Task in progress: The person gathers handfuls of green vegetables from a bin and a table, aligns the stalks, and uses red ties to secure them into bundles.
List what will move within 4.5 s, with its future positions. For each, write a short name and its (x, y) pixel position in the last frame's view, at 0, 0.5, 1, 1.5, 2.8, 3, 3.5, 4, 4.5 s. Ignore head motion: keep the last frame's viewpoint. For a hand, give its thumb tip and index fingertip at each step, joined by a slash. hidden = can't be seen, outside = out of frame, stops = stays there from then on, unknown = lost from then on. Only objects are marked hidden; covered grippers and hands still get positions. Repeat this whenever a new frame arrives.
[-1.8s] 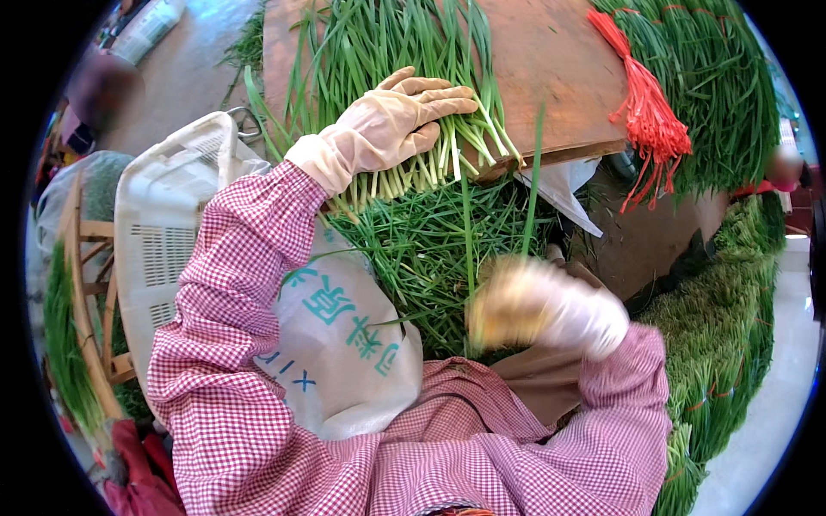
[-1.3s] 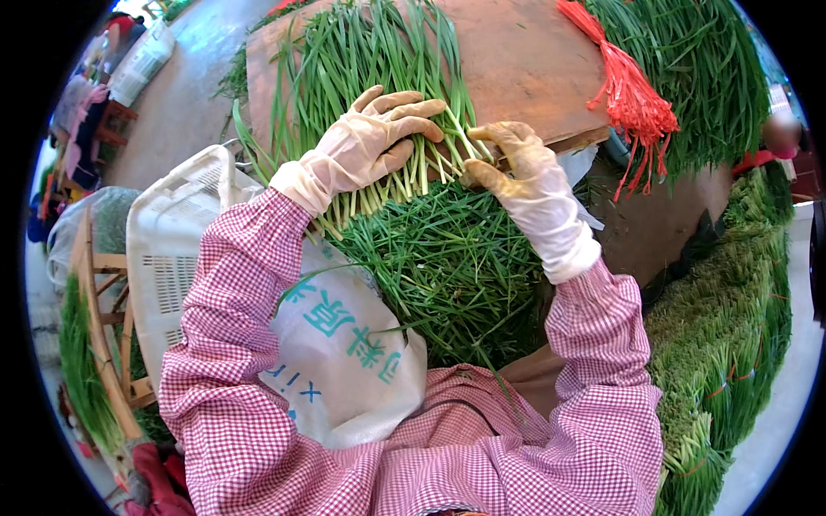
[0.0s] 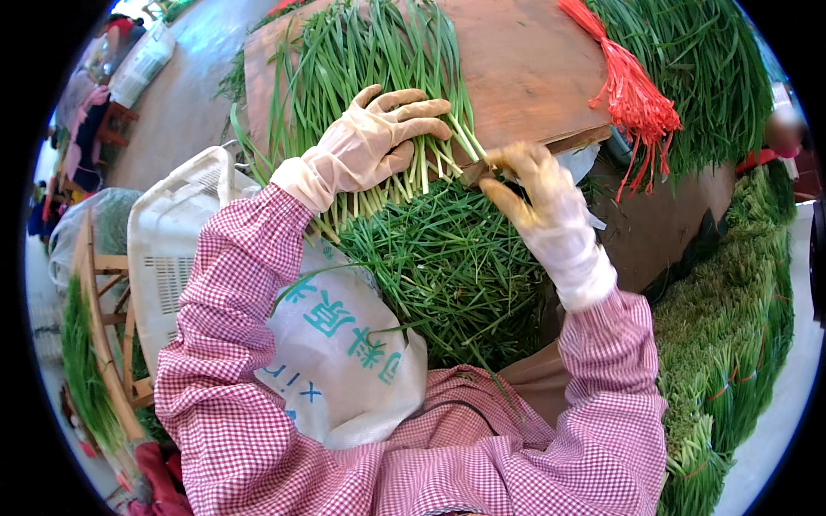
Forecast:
bunch of trimmed green chives: (368, 90) (378, 94) (375, 92) (378, 85) (369, 98) (365, 111) (374, 103) (401, 99) (393, 96)
left hand: (402, 144)/(440, 131) (410, 146)/(443, 115) (414, 150)/(450, 126) (415, 145)/(446, 126) (390, 126)/(423, 80) (318, 117)/(307, 49) (335, 147)/(315, 104) (355, 130)/(355, 94) (333, 192)/(326, 154)
right hand: (493, 191)/(493, 160) (469, 153)/(465, 130) (482, 196)/(482, 185) (466, 152)/(464, 140) (509, 264)/(513, 247) (530, 170)/(534, 150) (471, 138)/(478, 104) (512, 131)/(515, 105) (392, 245)/(416, 242)

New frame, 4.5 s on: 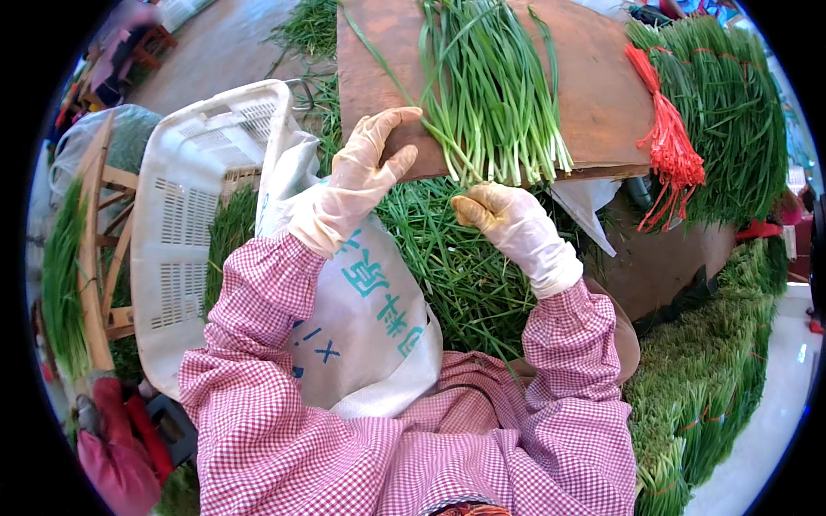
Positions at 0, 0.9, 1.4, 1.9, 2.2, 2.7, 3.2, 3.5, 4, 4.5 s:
single chive stalk: hidden (515, 79) (535, 66) (577, 191) (546, 358) hidden hidden hidden hidden hidden
left hand: (409, 151)/(410, 115) (470, 154)/(471, 87) (439, 124)/(456, 78) (465, 131)/(481, 110) (463, 129)/(481, 109) (473, 146)/(489, 106) (461, 147)/(478, 112) (468, 145)/(478, 110) (467, 146)/(480, 109) (463, 121)/(523, 114)
right hand: (455, 213)/(469, 218) (632, 78)/(602, 71) (717, 100)/(692, 71) (775, 318)/(765, 294) (693, 432)/(685, 438) (481, 175)/(492, 142) (481, 172)/(480, 146) (475, 176)/(477, 156) (514, 365)/(507, 363) (534, 237)/(535, 216)

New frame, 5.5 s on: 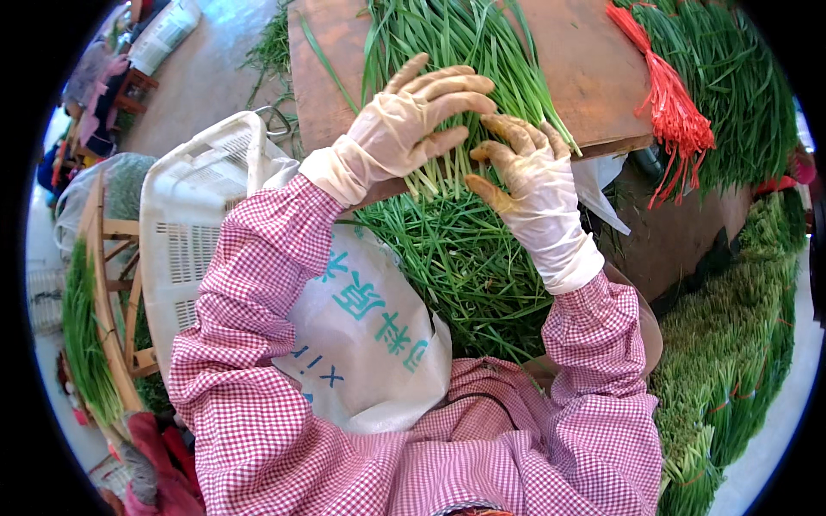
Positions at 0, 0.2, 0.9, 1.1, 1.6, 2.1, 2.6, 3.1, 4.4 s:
left hand: (463, 129)/(485, 106) (450, 130)/(472, 93) (461, 109)/(494, 75) (463, 113)/(492, 75) (458, 111)/(486, 77) (482, 129)/(517, 90) (466, 129)/(490, 110) (468, 126)/(479, 114) (474, 125)/(499, 98)
right hand: (480, 179)/(487, 154) (499, 176)/(502, 158) (486, 145)/(478, 125) (482, 150)/(479, 135) (509, 333)/(503, 326) (526, 155)/(521, 133) (521, 149)/(510, 130) (538, 159)/(537, 148) (542, 140)/(544, 113)

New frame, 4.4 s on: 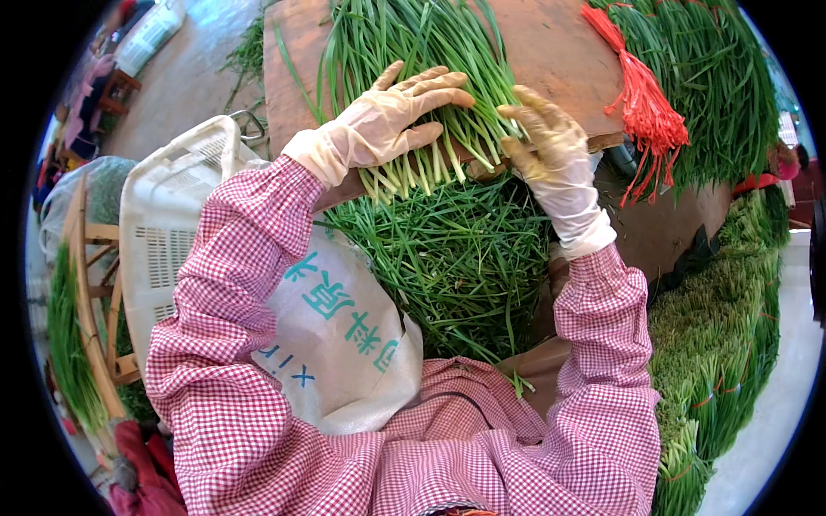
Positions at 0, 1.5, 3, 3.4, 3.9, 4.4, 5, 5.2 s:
bunch of trimmed green chives: (416, 71) (418, 69) (452, 129) (460, 126) (466, 100) (494, 66) (512, 71) (506, 65)
left hand: (439, 126)/(464, 98) (472, 124)/(495, 87) (359, 149)/(352, 106) (369, 210)/(394, 202) (498, 165)/(516, 172) (548, 120)/(565, 126) (490, 159)/(496, 134) (479, 115)/(488, 97)
right hand: (507, 139)/(509, 112) (524, 132)/(523, 114) (496, 186)/(523, 149) (517, 154)/(493, 157) (514, 141)/(503, 165) (553, 95)/(570, 111) (554, 146)/(579, 97) (530, 167)/(571, 101)

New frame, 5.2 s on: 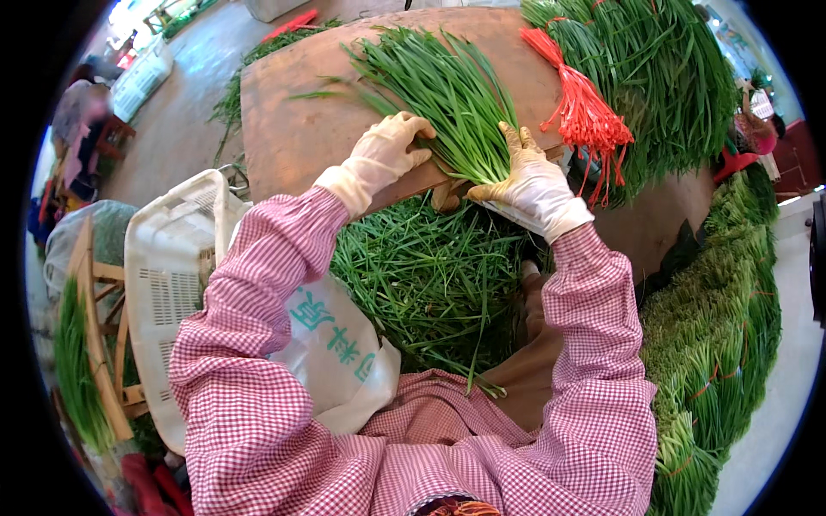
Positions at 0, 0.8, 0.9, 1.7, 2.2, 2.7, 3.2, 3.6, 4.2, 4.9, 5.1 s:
bunch of trimmed green chives: (445, 103) (454, 99) (460, 98) (462, 97) (443, 89) (449, 78) (438, 68) (364, 127) stops
left hand: (424, 153)/(430, 136) (510, 147)/(521, 132) (506, 151)/(522, 136) (505, 157)/(523, 140) (501, 166)/(523, 143) (502, 158)/(519, 129) (500, 125)/(501, 89) (191, 322)/(185, 303) (249, 322)/(224, 306) (283, 314)/(258, 307) (274, 303)/(252, 307)
right hand: (474, 193)/(510, 124) (558, 160)/(546, 135) (599, 180)/(578, 151) (562, 171)/(547, 135) (470, 156)/(527, 105) (467, 176)/(520, 116) (512, 156)/(529, 120) (527, 93)/(530, 73) (399, 192)/(389, 166) (404, 187)/(405, 159) (408, 191)/(405, 161)

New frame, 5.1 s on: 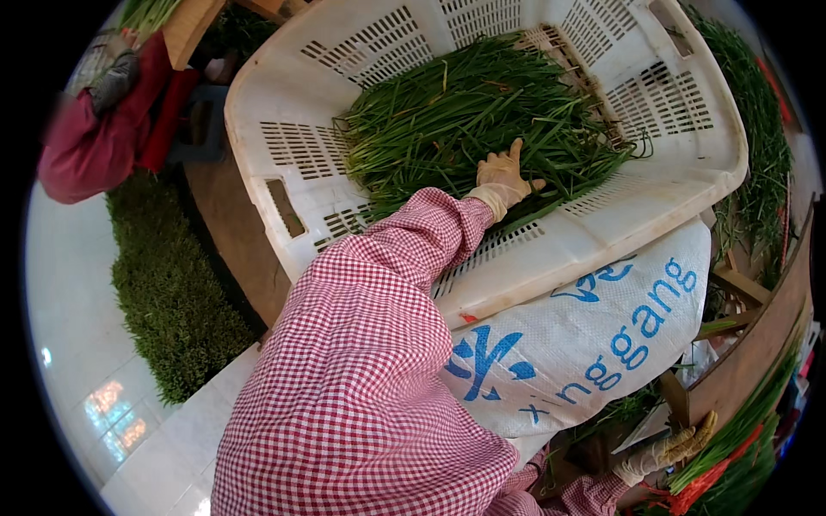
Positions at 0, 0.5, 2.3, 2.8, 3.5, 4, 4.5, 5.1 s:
large bunch of untrimmed chives: (478, 126) (475, 130) (475, 145) (480, 147) (495, 141) (492, 138) (502, 134) (449, 122)
left hand: (541, 188)/(515, 144) (543, 205)/(518, 169) (373, 111)/(351, 118) (324, 122)/(350, 116) (412, 148)/(375, 120) (405, 132)/(391, 110) (406, 120)/(400, 124) (377, 119)/(391, 129)

